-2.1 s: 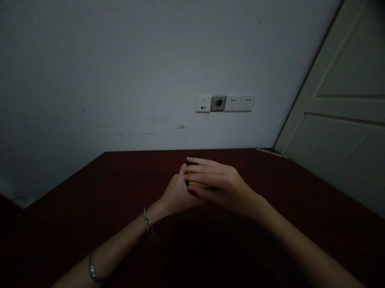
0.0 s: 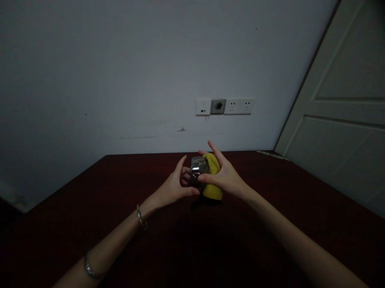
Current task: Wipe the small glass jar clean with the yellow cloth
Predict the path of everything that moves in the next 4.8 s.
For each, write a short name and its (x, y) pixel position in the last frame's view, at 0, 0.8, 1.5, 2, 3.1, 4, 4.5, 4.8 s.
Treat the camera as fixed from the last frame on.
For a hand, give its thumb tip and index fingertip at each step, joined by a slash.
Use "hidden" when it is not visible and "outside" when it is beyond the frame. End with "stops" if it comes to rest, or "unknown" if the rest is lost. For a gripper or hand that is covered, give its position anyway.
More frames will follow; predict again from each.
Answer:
small glass jar: (199, 171) (194, 176) (198, 181) (196, 182) (198, 184) (196, 186) (197, 183) (197, 180)
yellow cloth: (212, 179) (207, 183) (214, 181) (217, 186) (215, 193) (198, 172) (215, 193) (209, 181)
left hand: (201, 192)/(188, 155) (204, 195)/(194, 163) (207, 203)/(198, 161) (205, 202)/(197, 160) (203, 202)/(197, 165) (204, 199)/(196, 167) (205, 200)/(196, 166) (206, 198)/(196, 164)
right hand: (199, 178)/(209, 141) (203, 177)/(199, 148) (202, 172)/(191, 158) (201, 171)/(191, 158) (205, 162)/(194, 156) (194, 178)/(185, 163) (200, 163)/(191, 155) (204, 172)/(190, 155)

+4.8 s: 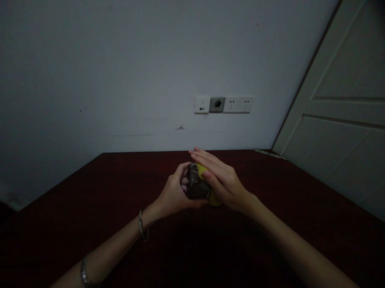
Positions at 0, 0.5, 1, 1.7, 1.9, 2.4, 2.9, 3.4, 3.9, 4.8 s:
small glass jar: (197, 182) (196, 182) (196, 180) (195, 183) (194, 183) (191, 185) (189, 185) (188, 182) (189, 180) (194, 182)
yellow cloth: (209, 184) (210, 185) (211, 186) (199, 172) (213, 194) (195, 173) (193, 177) (194, 184) (199, 180) (210, 187)
right hand: (204, 174)/(190, 156) (208, 170)/(193, 152) (205, 166)/(191, 151) (200, 177)/(186, 158) (198, 170)/(186, 155) (190, 177)/(179, 161) (189, 181)/(177, 165) (195, 188)/(178, 176) (196, 184)/(181, 168) (197, 172)/(185, 158)

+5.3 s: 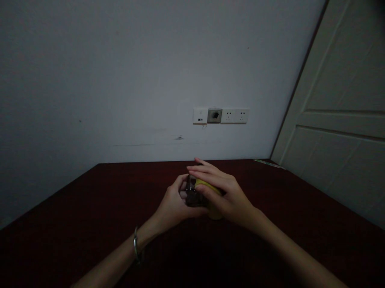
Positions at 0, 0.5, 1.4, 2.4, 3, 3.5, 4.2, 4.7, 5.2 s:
small glass jar: (194, 194) (188, 192) (190, 191) (191, 189) (197, 186) (192, 189) (194, 191) stops
yellow cloth: (210, 198) (194, 194) (206, 200) (204, 195) (208, 190) (206, 193) (208, 201) (195, 189) (208, 202)
left hand: (208, 212)/(196, 177) (204, 206)/(195, 182) (203, 205)/(194, 183) (200, 194)/(198, 191) (198, 207)/(200, 187) (198, 202)/(193, 182) (199, 205)/(193, 181) (201, 208)/(194, 181) (201, 210)/(192, 180)
right hand: (200, 189)/(187, 173) (195, 200)/(180, 185) (196, 191)/(184, 178) (194, 210)/(194, 167) (195, 191)/(201, 163) (190, 193)/(196, 166) (200, 178)/(190, 169) (196, 195)/(184, 178) (199, 181)/(188, 168)

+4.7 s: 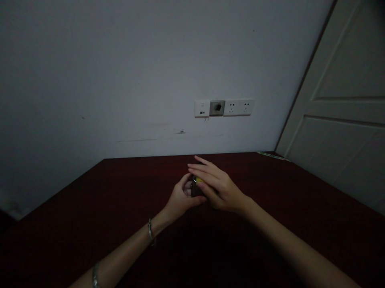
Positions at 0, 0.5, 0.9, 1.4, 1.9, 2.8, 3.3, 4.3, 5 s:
yellow cloth: (200, 182) (214, 194) (215, 197) (210, 193) (217, 197) (201, 171) (218, 195) (217, 199) (212, 184)
left hand: (207, 200)/(199, 174) (207, 201)/(196, 173) (207, 201)/(199, 175) (208, 195)/(199, 176) (209, 202)/(199, 177) (207, 196)/(198, 175) (208, 204)/(199, 175) (209, 204)/(196, 174) (201, 185)/(203, 179)
right hand: (202, 187)/(190, 171) (204, 173)/(193, 161) (203, 176)/(190, 164) (203, 183)/(189, 170) (203, 173)/(193, 165) (200, 192)/(183, 181) (211, 169)/(198, 162) (206, 174)/(194, 162) (198, 206)/(200, 154)

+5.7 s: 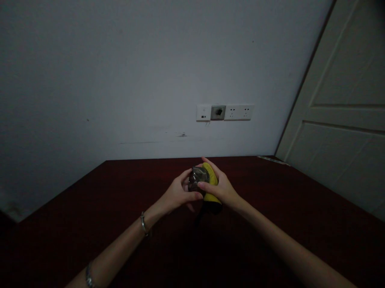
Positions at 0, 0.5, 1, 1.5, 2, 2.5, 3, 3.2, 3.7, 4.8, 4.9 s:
small glass jar: (198, 180) (196, 183) (197, 189) (195, 189) (192, 187) (203, 189) (202, 187) (194, 186) (197, 185) stops
yellow cloth: (212, 185) (213, 189) (213, 198) (212, 198) (198, 184) (217, 196) (218, 196) (211, 198) (215, 197) (218, 200) (216, 196)
left hand: (204, 196)/(201, 168) (204, 201)/(198, 171) (204, 205)/(197, 173) (205, 204)/(196, 174) (206, 199)/(197, 178) (211, 209)/(201, 177) (211, 206)/(200, 176) (208, 197)/(200, 176) (200, 189)/(203, 180) (207, 201)/(201, 178) (202, 192)/(202, 182)
right hand: (198, 184)/(201, 158) (206, 180)/(199, 158) (200, 178)/(189, 169) (199, 181)/(187, 171) (199, 192)/(184, 180) (205, 175)/(193, 166) (203, 171)/(192, 164) (200, 183)/(186, 173) (206, 177)/(193, 163) (204, 173)/(193, 166) (203, 177)/(194, 162)

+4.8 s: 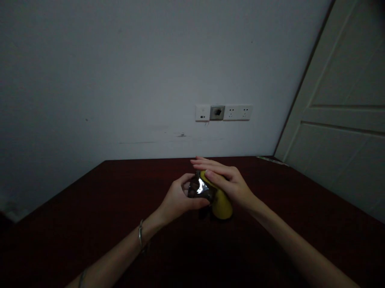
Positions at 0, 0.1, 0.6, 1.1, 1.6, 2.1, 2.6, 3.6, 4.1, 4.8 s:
small glass jar: (200, 188) (199, 188) (200, 185) (207, 177) (199, 185) (196, 193) (201, 194) (199, 194) (193, 195) (199, 197)
yellow cloth: (220, 201) (218, 197) (209, 183) (223, 180) (215, 183) (201, 192) (220, 204) (216, 197) (206, 176) (205, 184)
left hand: (208, 202)/(202, 179) (203, 193)/(202, 183) (199, 178)/(207, 184) (200, 189)/(206, 178) (212, 212)/(202, 176) (211, 215)/(202, 177) (214, 219)/(203, 176) (210, 210)/(199, 178) (209, 203)/(205, 188) (215, 215)/(202, 174)
right hand: (205, 174)/(194, 167) (205, 178)/(195, 163) (196, 207)/(197, 156) (205, 176)/(210, 145) (196, 189)/(200, 152) (202, 197)/(187, 185) (206, 181)/(192, 173) (200, 185)/(187, 178) (198, 197)/(183, 184) (204, 185)/(190, 174)

